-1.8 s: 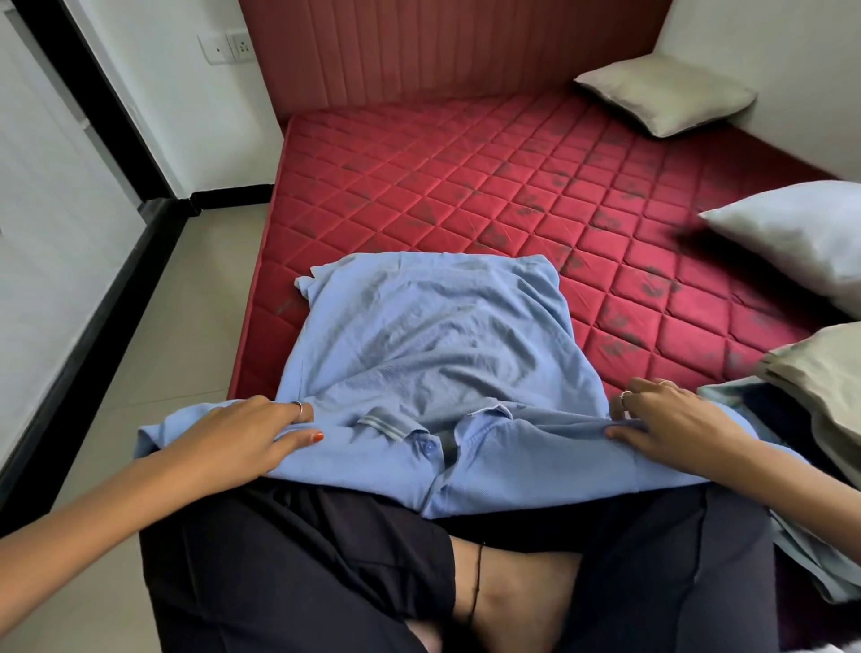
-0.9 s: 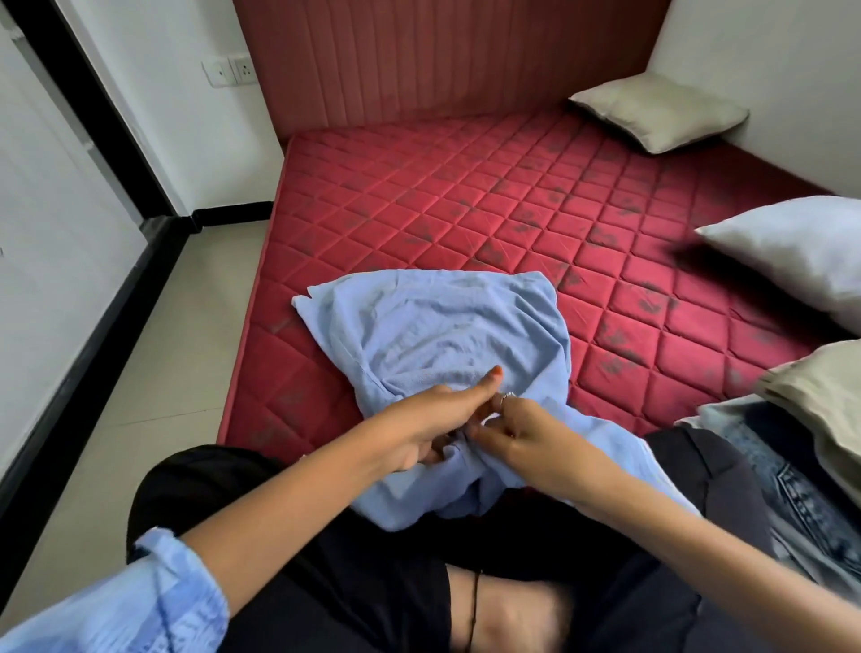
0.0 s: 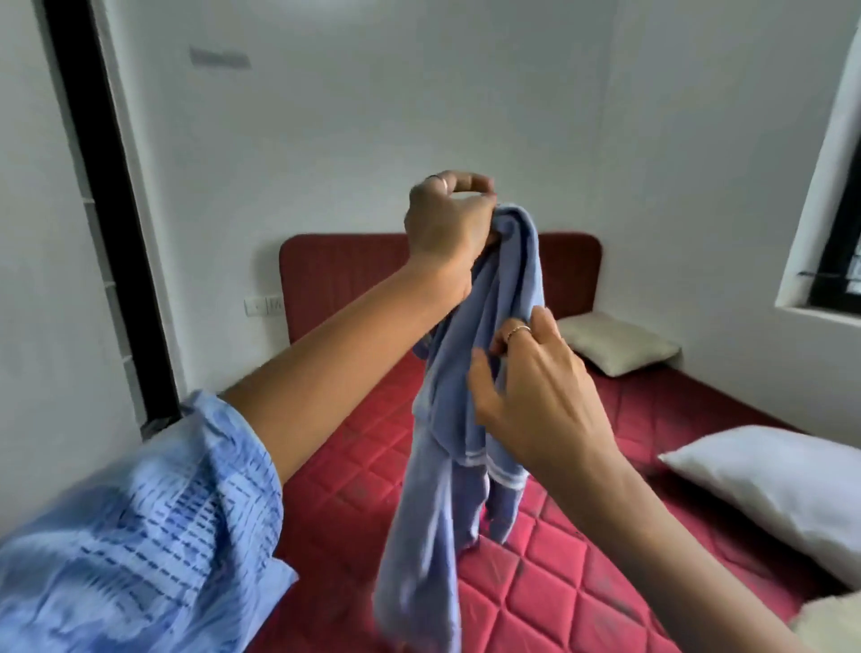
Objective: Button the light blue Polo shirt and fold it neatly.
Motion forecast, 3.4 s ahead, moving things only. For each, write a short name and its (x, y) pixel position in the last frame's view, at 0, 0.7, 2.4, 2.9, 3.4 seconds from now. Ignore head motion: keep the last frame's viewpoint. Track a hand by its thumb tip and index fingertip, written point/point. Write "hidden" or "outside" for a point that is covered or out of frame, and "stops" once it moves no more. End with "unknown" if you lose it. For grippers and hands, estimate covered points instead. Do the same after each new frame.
light blue polo shirt: (451, 417) (462, 343) (390, 346) (463, 313) (450, 342)
left hand: (487, 205)/(491, 188) (476, 81)/(502, 71) (374, 256)/(338, 244) unknown
right hand: (476, 343)/(495, 352) (493, 252)/(511, 268) (442, 180)/(454, 206) (436, 77)/(420, 108) (554, 175)/(562, 197)

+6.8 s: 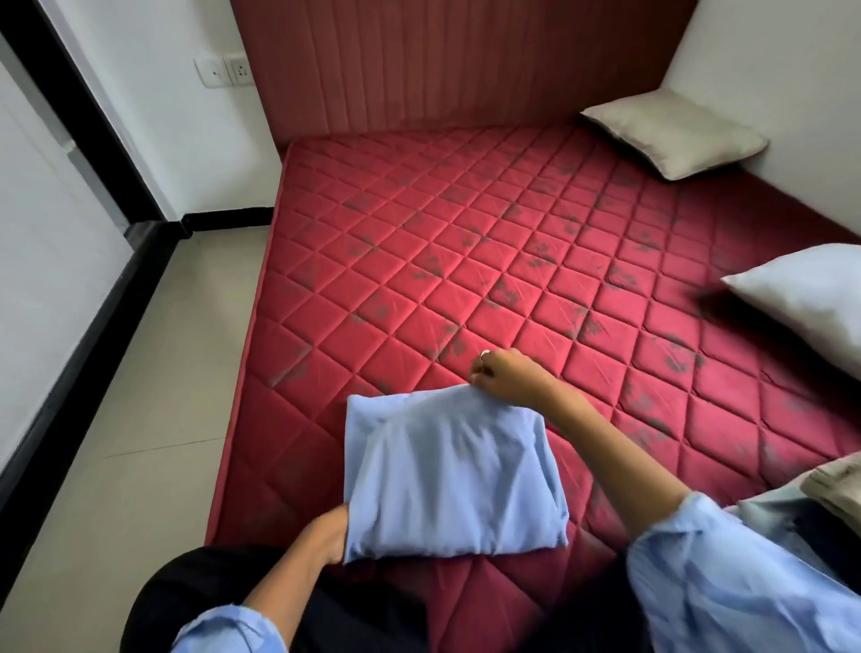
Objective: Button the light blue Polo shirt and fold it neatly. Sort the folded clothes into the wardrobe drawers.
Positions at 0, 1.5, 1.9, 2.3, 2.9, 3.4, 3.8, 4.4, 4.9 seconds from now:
light blue polo shirt: (451, 474) (853, 507) outside hidden outside outside outside outside hidden
left hand: (335, 549)/(363, 517) (810, 424)/(764, 418) outside outside outside outside outside (845, 543)/(765, 515) (437, 468)/(378, 435)
right hand: (472, 379)/(476, 384) outside unknown

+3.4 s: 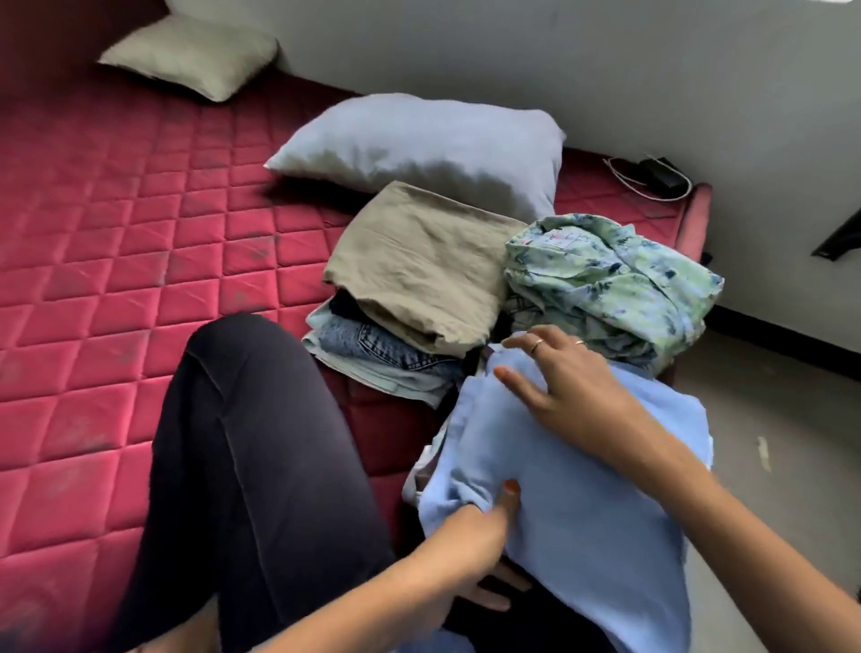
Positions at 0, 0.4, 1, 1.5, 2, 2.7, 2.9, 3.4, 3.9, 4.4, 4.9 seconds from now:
light blue polo shirt: (579, 491) (583, 484) (527, 445) stops
left hand: (514, 475)/(515, 512) (516, 488)/(499, 538) (234, 301)/(218, 320) outside unknown
right hand: (492, 364)/(503, 341) (487, 389)/(493, 389) (224, 278)/(249, 263) outside unknown

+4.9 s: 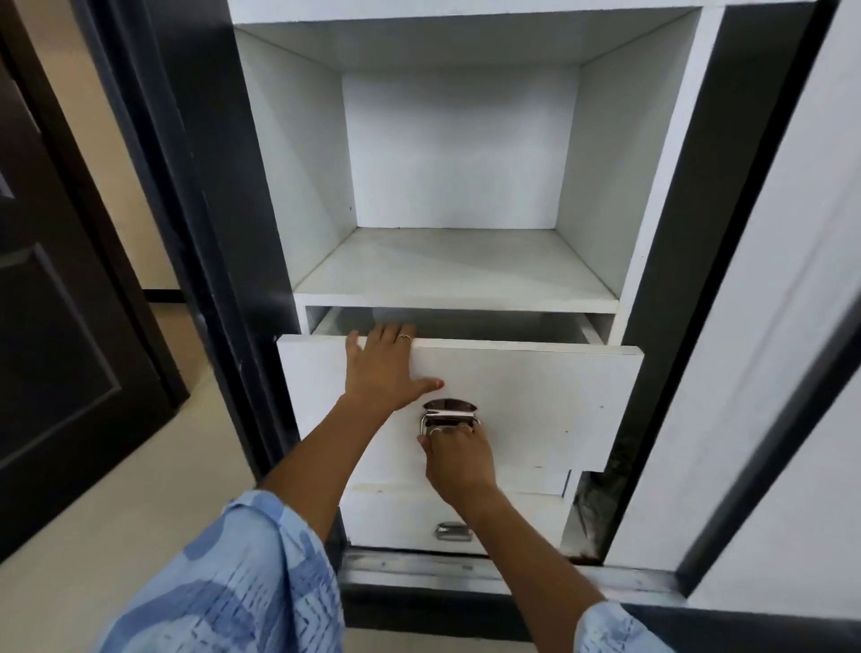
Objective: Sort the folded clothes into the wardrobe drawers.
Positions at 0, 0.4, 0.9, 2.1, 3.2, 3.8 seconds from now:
white top drawer with metal handle: (455, 404) (445, 534) (442, 619) (262, 380) stops
left hand: (442, 376)/(410, 322) (423, 465)/(375, 433) (422, 531)/(365, 476) (516, 515)/(451, 511) unknown
right hand: (424, 466)/(436, 467) (438, 599)/(413, 567) outside (517, 475)/(539, 514) unknown

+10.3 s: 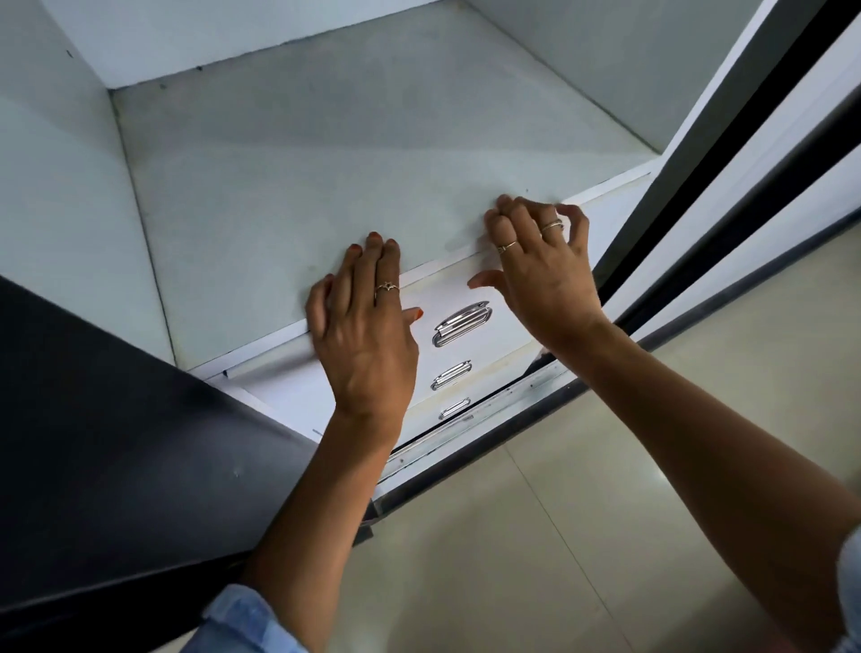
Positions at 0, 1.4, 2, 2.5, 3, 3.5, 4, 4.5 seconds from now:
white middle drawer with metal handle: hidden (448, 371) (447, 365) (473, 414) (506, 457) (497, 457) (483, 432) (483, 432)
left hand: (404, 310)/(381, 248) (413, 306)/(377, 250) (410, 314)/(377, 245) (481, 529)/(447, 464) (560, 604)/(510, 641) (549, 597)/(516, 601) outside/(646, 621) outside
right hand: (476, 270)/(499, 212) (462, 418)/(448, 382) (444, 387)/(437, 386) (524, 518)/(499, 482) (573, 617)/(548, 572) (598, 620)/(571, 561) outside outside

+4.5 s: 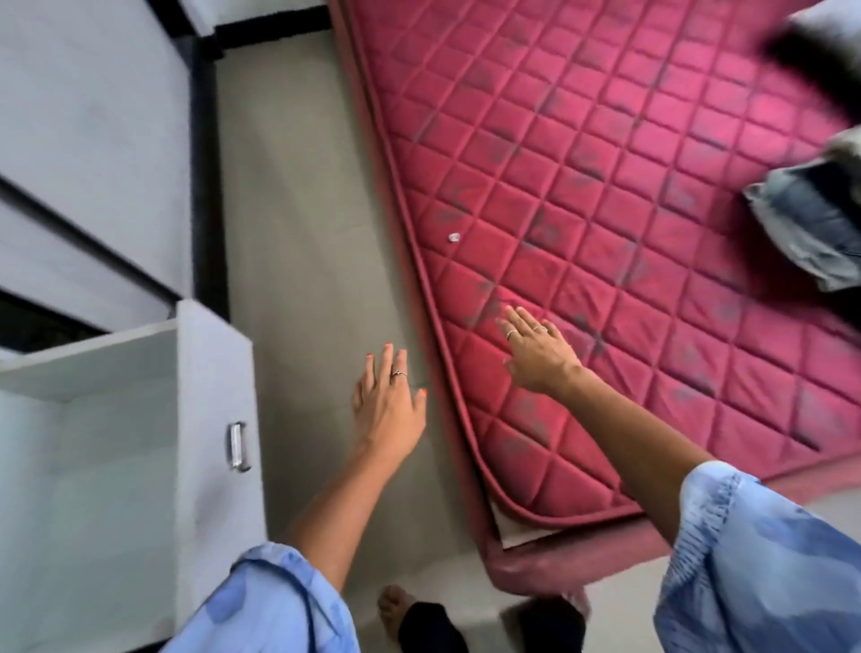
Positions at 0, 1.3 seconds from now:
left hand: (421, 385)/(396, 345) outside
right hand: (506, 356)/(499, 312) outside

